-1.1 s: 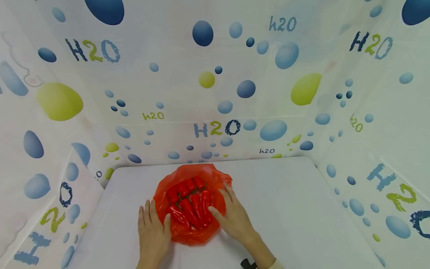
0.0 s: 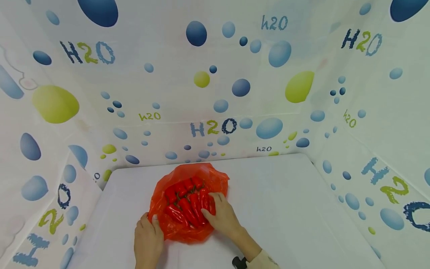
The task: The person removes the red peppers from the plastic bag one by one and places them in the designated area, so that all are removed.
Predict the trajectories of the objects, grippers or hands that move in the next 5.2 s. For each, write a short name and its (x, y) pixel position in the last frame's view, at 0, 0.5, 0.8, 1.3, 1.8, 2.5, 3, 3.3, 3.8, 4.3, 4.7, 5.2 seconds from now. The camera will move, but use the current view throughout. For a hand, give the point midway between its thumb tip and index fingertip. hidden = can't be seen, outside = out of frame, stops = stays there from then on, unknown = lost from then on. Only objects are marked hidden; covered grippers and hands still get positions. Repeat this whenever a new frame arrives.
red pepper: (205, 202) (205, 200) (204, 199) (205, 200) (202, 200) (203, 197) (205, 198) (205, 197) (206, 195) (210, 193) (214, 190) (222, 187)
right hand: (200, 203) (200, 204) (200, 205) (202, 207) (201, 206) (202, 205) (204, 204) (204, 204) (206, 203) (209, 200) (213, 198) (220, 194)

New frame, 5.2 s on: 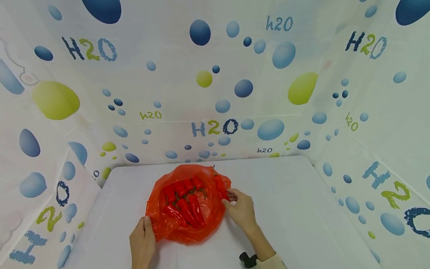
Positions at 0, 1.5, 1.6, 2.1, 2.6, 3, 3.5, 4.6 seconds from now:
red pepper: (222, 188) (240, 184) (241, 184) (243, 185) (243, 184) (244, 185) (247, 188) (248, 186)
right hand: (219, 195) (237, 192) (237, 192) (239, 193) (240, 192) (241, 191) (243, 191) (249, 188)

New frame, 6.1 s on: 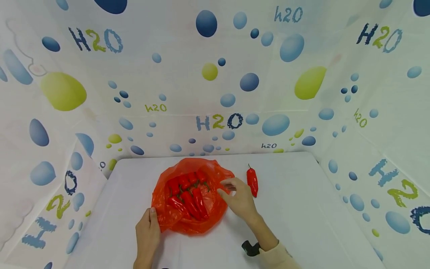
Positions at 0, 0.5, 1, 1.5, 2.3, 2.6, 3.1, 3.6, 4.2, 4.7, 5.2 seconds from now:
red pepper: (198, 200) (198, 200) (198, 200) (198, 200) (199, 200) (199, 201) (200, 201) (201, 196) (208, 189) (215, 184) (222, 178)
right hand: (215, 187) (204, 197) (198, 204) (196, 207) (197, 210) (197, 211) (200, 211) (201, 204) (206, 199) (213, 193) (219, 188)

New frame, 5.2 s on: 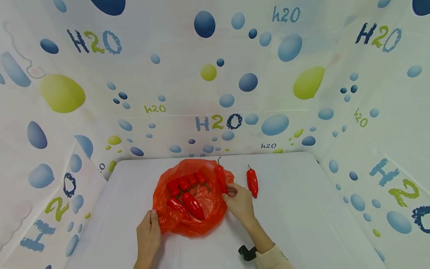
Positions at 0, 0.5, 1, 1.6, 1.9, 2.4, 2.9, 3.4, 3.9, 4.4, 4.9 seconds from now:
red pepper: (222, 179) (228, 177) (233, 178) (239, 180) (241, 181) (245, 181) (246, 182) (251, 181) stops
right hand: (219, 189) (225, 187) (230, 187) (235, 190) (238, 190) (241, 190) (245, 189) (250, 189) (251, 189) (255, 188) (254, 185)

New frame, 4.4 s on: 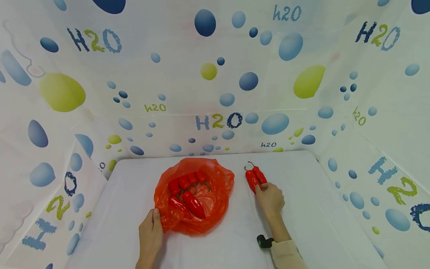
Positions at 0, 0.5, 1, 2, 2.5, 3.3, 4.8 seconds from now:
right hand: (255, 187) (254, 183) (246, 178) (219, 185) (208, 192) (198, 201) (195, 211)

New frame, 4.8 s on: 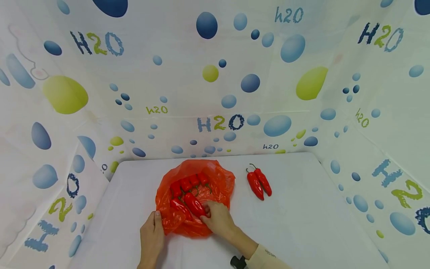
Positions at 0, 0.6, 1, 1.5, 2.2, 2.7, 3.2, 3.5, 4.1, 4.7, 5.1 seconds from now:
red pepper: (195, 205) (196, 205) (195, 205) (194, 204) (197, 201) (199, 198) (203, 195) (207, 192) (214, 188) (221, 184) (225, 184)
right hand: (196, 213) (197, 212) (197, 211) (197, 210) (198, 208) (201, 207) (205, 203) (209, 201) (215, 197) (222, 193) (225, 192)

